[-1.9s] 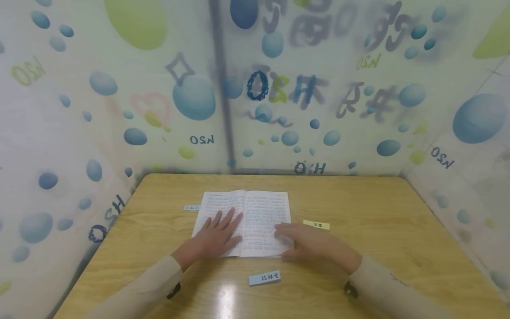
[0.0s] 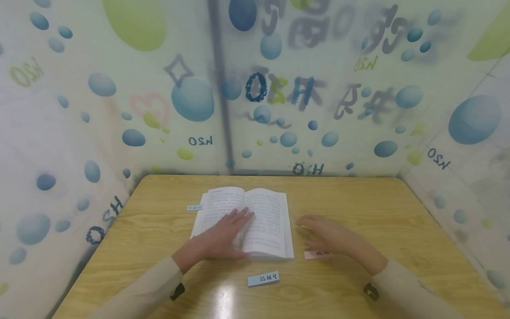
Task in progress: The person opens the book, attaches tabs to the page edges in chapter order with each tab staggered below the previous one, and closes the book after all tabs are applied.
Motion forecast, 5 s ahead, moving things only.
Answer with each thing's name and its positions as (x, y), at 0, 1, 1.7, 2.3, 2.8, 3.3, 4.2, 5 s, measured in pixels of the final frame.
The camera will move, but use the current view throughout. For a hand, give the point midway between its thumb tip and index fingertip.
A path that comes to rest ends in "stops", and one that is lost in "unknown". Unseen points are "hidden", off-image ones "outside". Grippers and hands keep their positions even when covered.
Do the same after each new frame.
left hand: (246, 234) (205, 217) (210, 221) (248, 229) unknown
right hand: (296, 233) (286, 236) (270, 246) (267, 249) (268, 248) (284, 233) (298, 227) (306, 226)

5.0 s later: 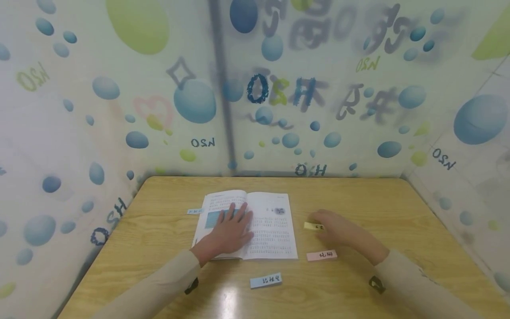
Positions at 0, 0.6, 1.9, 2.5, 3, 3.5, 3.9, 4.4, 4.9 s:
yellow sticky tab pad: (316, 227) (315, 227) (276, 225) (264, 225) stops
left hand: (248, 223) (253, 221) (258, 224) (260, 230) stops
right hand: (308, 228) (311, 229) (272, 228) (259, 228) (259, 229) (264, 227) stops

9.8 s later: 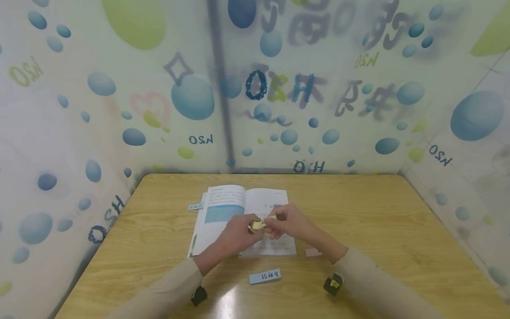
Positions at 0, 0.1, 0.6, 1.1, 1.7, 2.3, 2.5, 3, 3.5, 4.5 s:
yellow sticky tab pad: (260, 228) (260, 228) (260, 227) (260, 227) (263, 230) (249, 243) (248, 249) (245, 267) (243, 272) (242, 272)
single yellow sticky tab: (267, 220) (267, 220) (268, 219) (268, 219) (271, 215) (311, 206) (314, 206) (313, 209) (313, 209) (312, 205)
left hand: (258, 228) (260, 228) (261, 226) (258, 228) (251, 229) (239, 242) (238, 248) (235, 265) (227, 266) (223, 212)
right hand: (260, 224) (260, 224) (259, 225) (259, 225) (270, 217) (309, 208) stops

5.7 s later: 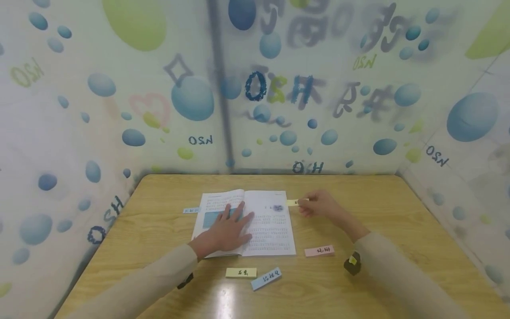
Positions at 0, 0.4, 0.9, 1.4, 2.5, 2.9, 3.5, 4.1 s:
single yellow sticky tab: (296, 202) (293, 206) (292, 206) (294, 207) (294, 212) stops
right hand: (295, 204) (292, 207) (292, 208) (293, 209) (294, 214) stops

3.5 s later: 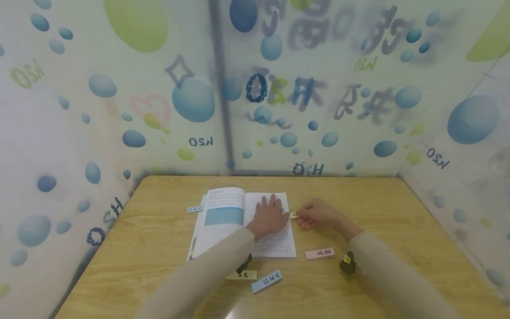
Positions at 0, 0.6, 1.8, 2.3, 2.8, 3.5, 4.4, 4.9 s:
single yellow sticky tab: (294, 214) (294, 216) (295, 213) (297, 212) (297, 212) (297, 212) (297, 201) (267, 181)
left hand: (279, 206) (278, 205) (259, 229) (247, 232) (244, 237) (244, 241) (253, 237) (241, 230)
right hand: (293, 216) (293, 217) (291, 203) (273, 228) (273, 247) (279, 245) (278, 222) (296, 221)

